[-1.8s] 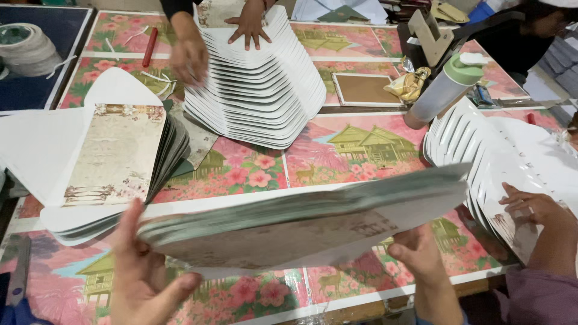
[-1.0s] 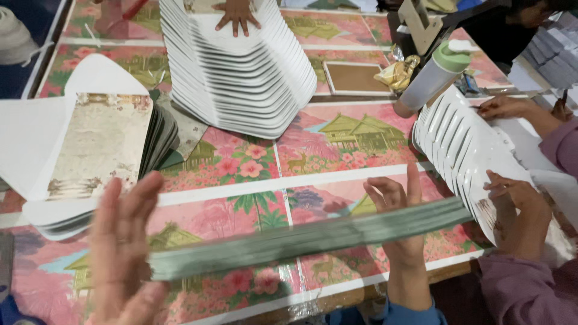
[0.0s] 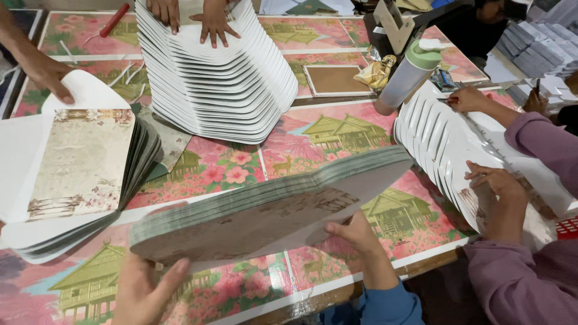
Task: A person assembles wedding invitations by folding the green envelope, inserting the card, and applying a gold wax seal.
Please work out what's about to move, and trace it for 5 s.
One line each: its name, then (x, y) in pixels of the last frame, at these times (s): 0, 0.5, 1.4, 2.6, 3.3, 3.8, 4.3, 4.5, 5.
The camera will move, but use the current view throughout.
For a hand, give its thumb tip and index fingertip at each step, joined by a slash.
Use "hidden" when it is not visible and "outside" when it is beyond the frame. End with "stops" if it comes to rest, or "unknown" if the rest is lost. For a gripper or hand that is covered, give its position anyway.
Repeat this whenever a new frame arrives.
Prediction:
stack of green envelope blanks with floral lining: (271, 212) (271, 223) (233, 216) (214, 269) (218, 261) (221, 264) (217, 263) (215, 267) (220, 268)
left hand: (183, 266)/(169, 230) (193, 261)/(170, 223) (190, 253)/(179, 251) (296, 275)/(299, 257) (279, 263)/(280, 255) (258, 248)/(246, 256) (251, 252)/(241, 256) (251, 250)/(240, 252) (247, 248)/(238, 253)
right hand: (326, 231)/(324, 211) (327, 231)/(330, 233) (370, 197)/(379, 178) (314, 231)/(311, 220) (267, 231)/(268, 205) (276, 217)/(271, 217) (276, 245)/(282, 245) (277, 245)/(283, 245) (292, 292)/(307, 285)

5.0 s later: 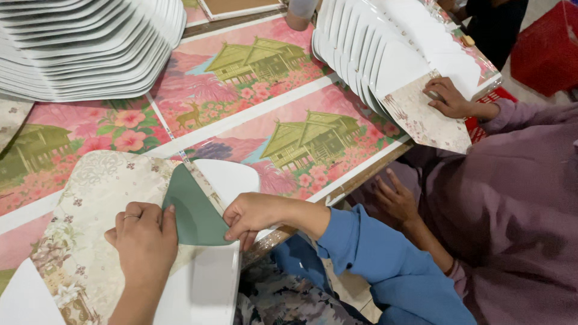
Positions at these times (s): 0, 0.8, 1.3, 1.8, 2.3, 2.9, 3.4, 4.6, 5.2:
stack of green envelope blanks with floral lining: (135, 248) (107, 267) (103, 263) (114, 265) (114, 263) (106, 269) (99, 266) (105, 271) (103, 267)
left hand: (168, 216)/(160, 224) (214, 233)/(216, 212) (152, 219)/(171, 221) (182, 219)/(173, 232) (181, 217)/(174, 232) (217, 232)/(216, 236) (214, 232)/(216, 216) (174, 215)/(168, 231) (198, 218)/(199, 199)
right hand: (228, 246)/(241, 235) (236, 153)/(229, 153) (177, 196)/(169, 172) (195, 188)/(195, 185) (232, 233)/(235, 234) (234, 183)/(236, 165) (225, 151)/(211, 149) (218, 210)/(220, 207) (231, 182)/(229, 160)

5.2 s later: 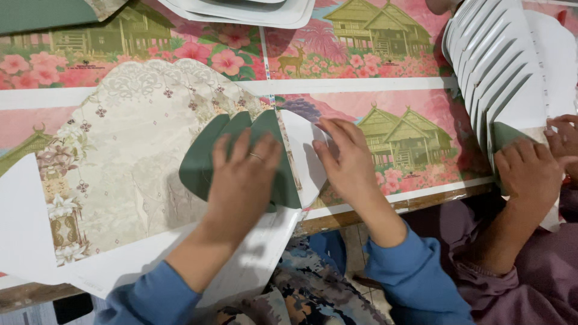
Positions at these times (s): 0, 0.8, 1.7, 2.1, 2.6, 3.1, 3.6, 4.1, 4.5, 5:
stack of green envelope blanks with floral lining: (167, 181) (154, 178) (147, 186) (154, 182) (163, 181) (160, 172) (146, 177) (138, 182) (134, 184) (145, 175)
left hand: (269, 171)/(278, 152) (281, 194)/(279, 187) (249, 155)/(238, 169) (250, 154)/(238, 170) (287, 189)/(299, 185) (282, 190)/(294, 175) (257, 156)/(239, 166) (249, 160)/(237, 169) (244, 157)/(235, 170) (252, 174)/(263, 147)
right hand: (315, 148)/(322, 124) (294, 119)/(289, 98) (281, 165)/(279, 158) (282, 195)/(283, 194) (311, 152)/(321, 132) (349, 118)/(333, 116) (265, 142)/(264, 110) (271, 136)/(279, 134) (285, 194)/(298, 195) (309, 165)/(322, 185)

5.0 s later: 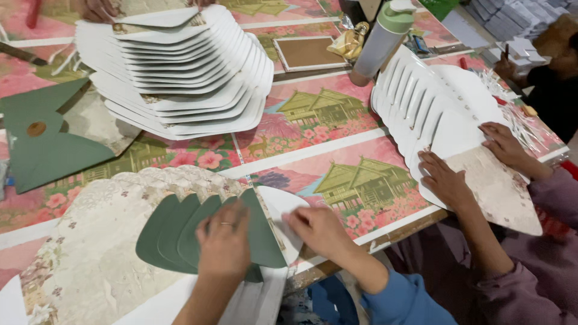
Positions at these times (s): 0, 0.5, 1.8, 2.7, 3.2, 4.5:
left hand: (243, 240)/(248, 215) (270, 250)/(277, 232) (236, 225)/(231, 237) (274, 257)/(277, 233) (266, 250)/(273, 235) (239, 227)/(228, 235)
right hand: (286, 221)/(302, 236) (290, 206)/(287, 196) (269, 234)/(269, 234) (287, 211)/(290, 194) (277, 185)/(262, 173) (284, 267)/(285, 268)

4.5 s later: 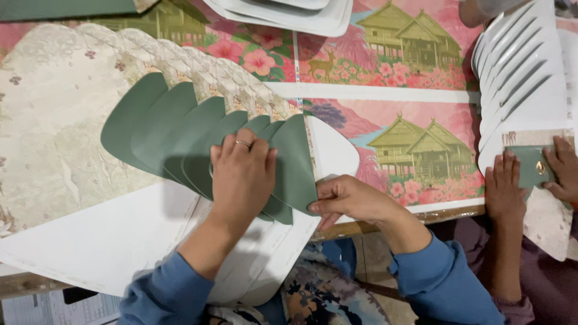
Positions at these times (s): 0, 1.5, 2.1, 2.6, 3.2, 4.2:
stack of green envelope blanks with floral lining: (167, 162) (156, 162) (159, 162) (168, 160) (166, 157) (155, 160)
left hand: (276, 159)/(261, 163) (282, 158)/(259, 165) (276, 161)/(263, 172) (279, 169)/(265, 139) (310, 203)/(320, 180) (280, 163)/(267, 169)
right hand: (313, 215)/(312, 216) (309, 128)/(302, 108) (305, 172)/(303, 171) (323, 193)/(318, 196) (362, 142)/(360, 134) (302, 140)/(303, 140)

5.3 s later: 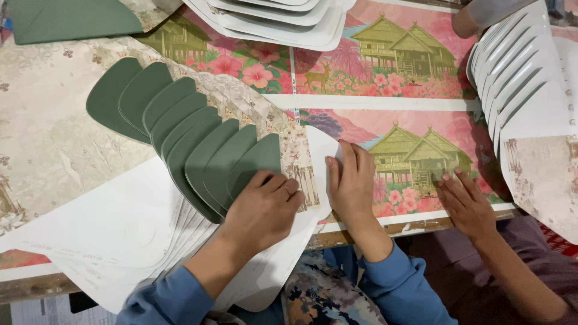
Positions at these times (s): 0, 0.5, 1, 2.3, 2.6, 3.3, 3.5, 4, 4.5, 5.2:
stack of green envelope blanks with floral lining: (163, 172) (156, 163) (148, 164) (150, 175) (151, 172) (153, 176) (148, 173) (151, 171) (146, 171) (146, 169)
left hand: (296, 207)/(298, 203) (301, 202)/(310, 189) (277, 163)/(259, 171) (317, 215)/(324, 202) (314, 217)/(321, 201) (312, 215)/(318, 205) (318, 218)/(313, 221) (307, 208)/(314, 187) (297, 203)/(300, 191) (274, 167)/(260, 182)
right hand: (329, 163)/(341, 144) (346, 134)/(330, 116) (308, 129)/(300, 121) (364, 149)/(367, 125) (489, 94)/(449, 67) (374, 138)/(376, 120) (338, 165)/(341, 147) (339, 159)/(343, 148) (307, 151)/(310, 120) (299, 160)/(298, 158)

